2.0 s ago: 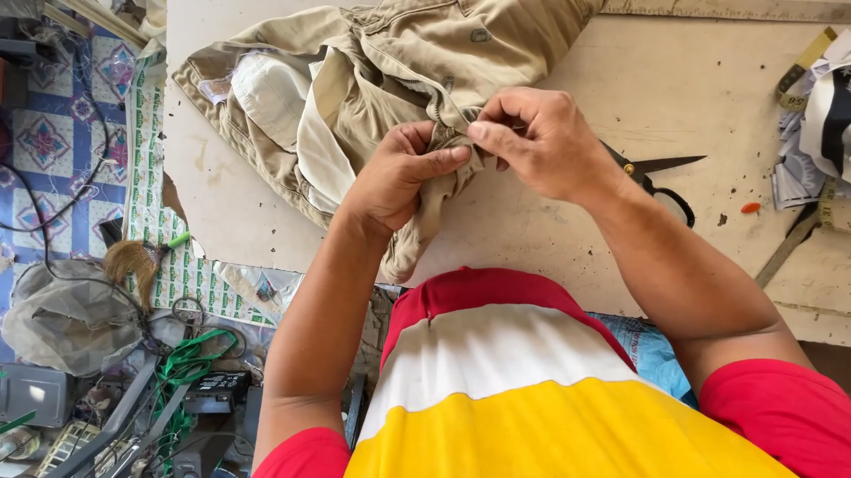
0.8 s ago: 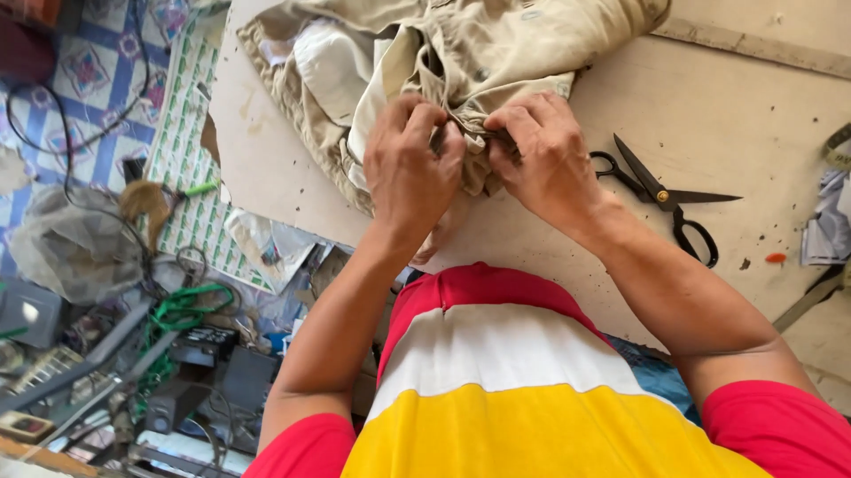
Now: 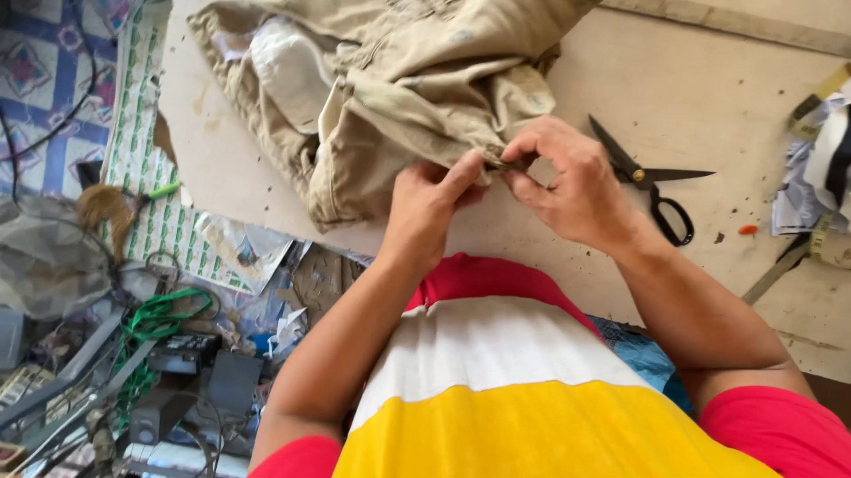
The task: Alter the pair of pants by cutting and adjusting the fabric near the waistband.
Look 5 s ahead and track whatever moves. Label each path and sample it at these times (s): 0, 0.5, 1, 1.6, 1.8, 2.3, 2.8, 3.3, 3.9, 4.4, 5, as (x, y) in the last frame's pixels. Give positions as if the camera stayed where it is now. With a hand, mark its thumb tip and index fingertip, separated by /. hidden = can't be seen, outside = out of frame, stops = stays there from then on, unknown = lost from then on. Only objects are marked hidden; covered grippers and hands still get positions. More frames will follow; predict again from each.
khaki pants: (392, 82) (429, 76) (435, 80) (415, 78) (429, 73) (409, 93) (412, 89) (408, 91) (419, 99) (410, 108) (404, 108)
black tailor's scissors: (640, 177) (640, 177) (631, 170) (650, 205) (614, 241) (648, 223) (653, 221) (652, 225) (622, 224) (622, 230) (611, 227)
left hand: (480, 152)/(479, 173) (514, 166)/(515, 159) (490, 165)/(483, 159) (523, 146)/(517, 147) (550, 139)/(531, 153) (574, 131)/(555, 160) (565, 126)/(559, 130) (565, 134)/(559, 141) (539, 149)/(543, 149) (543, 150)/(547, 158) (516, 159)/(524, 143)
right hand: (505, 169)/(507, 159) (510, 123)/(515, 136) (601, 182)/(631, 143) (649, 164)/(619, 156) (594, 183)/(571, 124) (611, 138)/(568, 106) (606, 130)/(575, 115) (606, 140)/(573, 127) (594, 155)/(561, 133) (592, 155)/(558, 124) (576, 158)/(543, 152)

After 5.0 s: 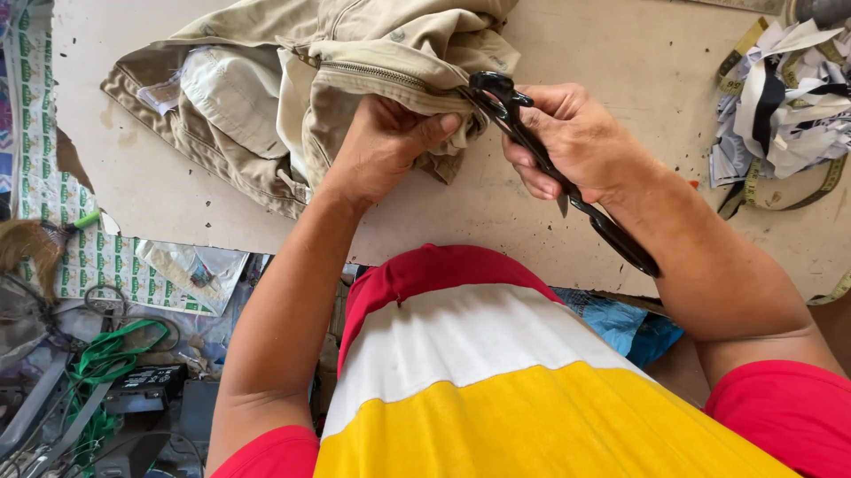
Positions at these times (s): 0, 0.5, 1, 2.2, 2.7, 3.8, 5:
khaki pants: (332, 77) (321, 78) (332, 76) (340, 85) (335, 85) (329, 85) (346, 89)
black tailor's scissors: (558, 179) (551, 177) (532, 185) (571, 195) (543, 198) (556, 202) (573, 201)
left hand: (457, 120)/(464, 104) (464, 113)/(466, 103) (470, 110)/(473, 132) (470, 134)/(479, 121) (474, 127)/(479, 130) (463, 116)/(437, 168) (474, 136)/(463, 151)
right hand: (516, 113)/(484, 111) (508, 112)/(477, 105) (495, 132)/(474, 80) (528, 133)/(497, 133) (507, 136)/(482, 97) (509, 135)/(476, 116) (516, 137)/(490, 124)

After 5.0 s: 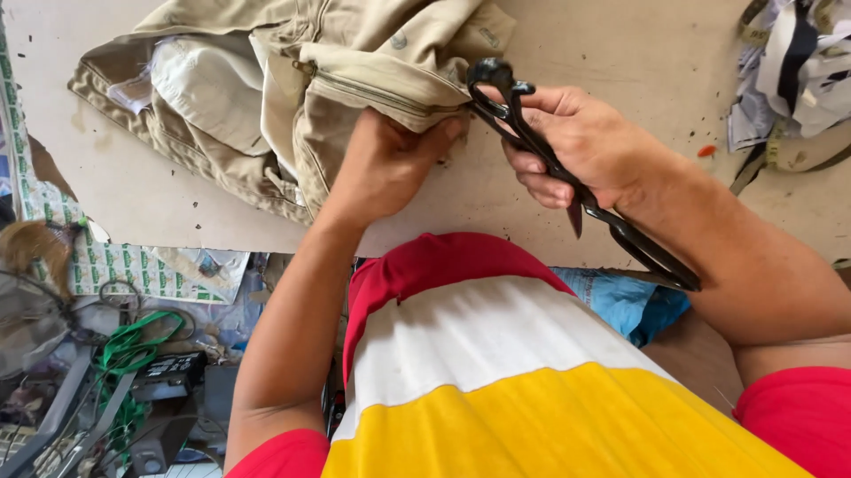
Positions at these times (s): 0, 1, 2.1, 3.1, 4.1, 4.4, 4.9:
khaki pants: (312, 77) (338, 72) (339, 70) (353, 61) (325, 46) (334, 47) (346, 51)
black tailor's scissors: (574, 186) (547, 173) (585, 179) (569, 179) (594, 122) (633, 132) (633, 132)
left hand: (460, 121)/(450, 138) (441, 116)/(454, 113) (442, 106)/(446, 108) (447, 121)/(457, 109) (433, 105)/(413, 98) (445, 113)/(421, 155) (457, 76)/(435, 96)
right hand: (509, 117)/(479, 104) (483, 130)/(461, 84) (495, 115)/(452, 86) (495, 129)/(470, 87) (586, 95)/(584, 68) (480, 113)/(490, 97) (467, 77)/(482, 114)

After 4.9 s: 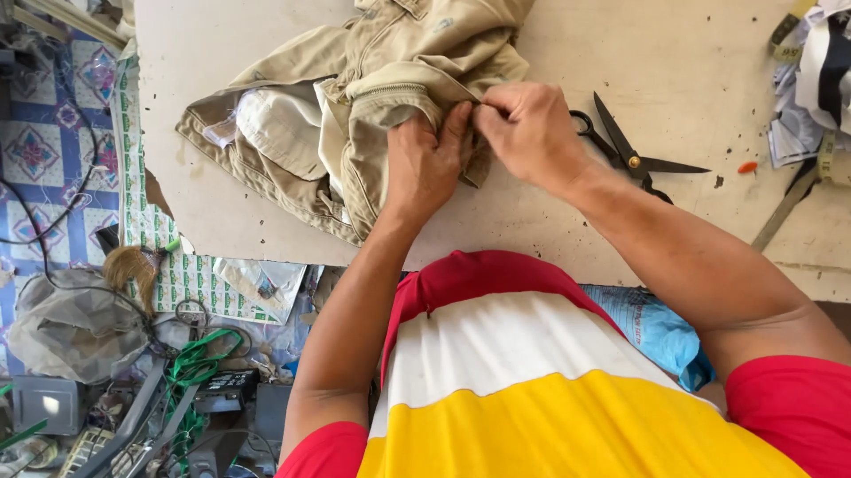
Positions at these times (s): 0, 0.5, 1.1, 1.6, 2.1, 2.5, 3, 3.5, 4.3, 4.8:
khaki pants: (372, 93) (372, 105) (373, 115) (350, 122) (363, 125) (410, 182) (418, 197) (421, 183) (406, 181) (396, 188)
left hand: (464, 107)/(449, 125) (478, 108)/(470, 165) (447, 149)/(433, 183) (410, 165)/(426, 169) (447, 223)/(420, 208) (471, 370)/(461, 367) (481, 348)/(468, 352) (466, 356)/(469, 347) (490, 320)/(448, 317) (469, 326)/(475, 301)
right hand: (479, 108)/(492, 139) (468, 116)/(472, 128) (474, 138)/(496, 154) (457, 169)/(446, 166) (449, 211)/(446, 205) (541, 351)/(538, 324) (521, 336)/(527, 330) (513, 346)/(525, 323) (499, 320)/(535, 289) (532, 245)/(518, 259)

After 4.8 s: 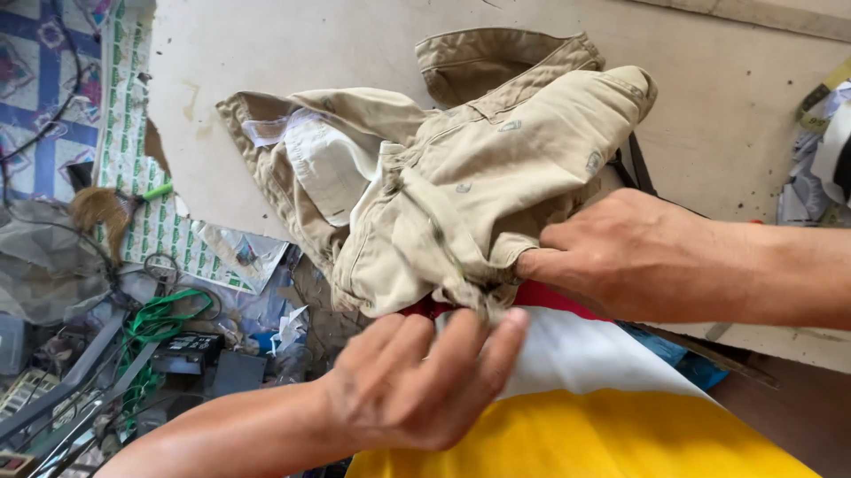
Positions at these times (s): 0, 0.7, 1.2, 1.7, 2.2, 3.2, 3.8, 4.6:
khaki pants: (439, 173) (452, 170) (450, 165) (443, 168) (427, 193) (552, 213) (596, 209) (632, 223)
black tailor's scissors: (641, 179) (641, 179) (641, 179) (641, 179) (641, 179) (641, 179) outside outside
left hand: (507, 342)/(520, 316) (447, 336)/(421, 331) (449, 335)/(463, 307) (476, 359)/(409, 344) (435, 323)/(382, 323) (450, 228)/(422, 218) (539, 346)/(534, 326) (593, 325)/(564, 317)
right hand: (564, 261)/(548, 273) (589, 288)/(628, 284) (545, 286)/(538, 290) (577, 296)/(608, 274) (531, 277)/(559, 294) (678, 172)/(767, 162) (668, 196)/(765, 163) outside

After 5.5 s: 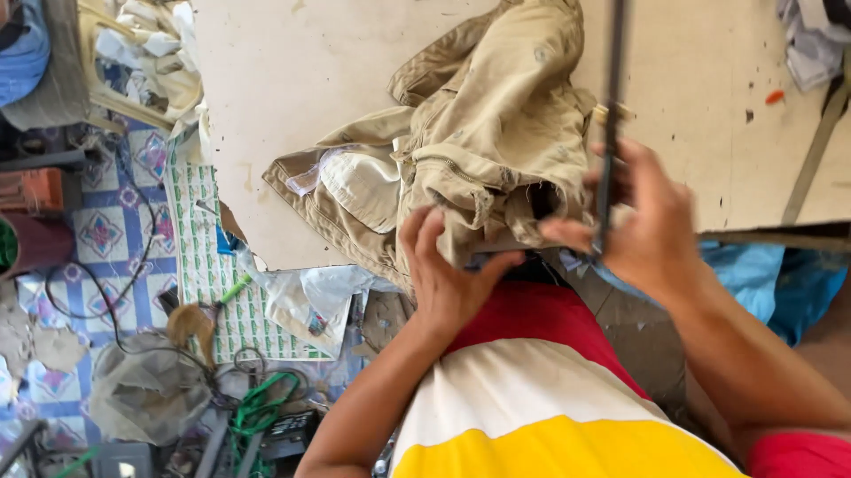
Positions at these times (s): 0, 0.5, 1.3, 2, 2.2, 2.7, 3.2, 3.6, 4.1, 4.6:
khaki pants: (452, 153) (431, 65) (399, 107) (398, 100) (391, 88) (399, 142) (384, 147) (380, 138) (386, 136) (380, 149)
black tailor's scissors: (609, 126) outside (642, 128) (626, 117) stops
left hand: (517, 255)/(438, 217) (359, 166)/(370, 155) (442, 189)/(439, 176) (469, 176)/(469, 164) (457, 188)/(460, 185) (523, 260)/(414, 190) (431, 171)/(440, 168) (460, 182)/(444, 177) (450, 216)/(452, 221) (449, 241)/(451, 239)
right hand: (550, 234)/(598, 149) (611, 91)/outside (624, 180)/(672, 142) (542, 196)/(556, 140) (503, 188)/(497, 192) (473, 151)/(480, 157) (463, 142)/(462, 155) (485, 190)/(462, 178) (462, 221)/(481, 219) (478, 242)/(481, 241)

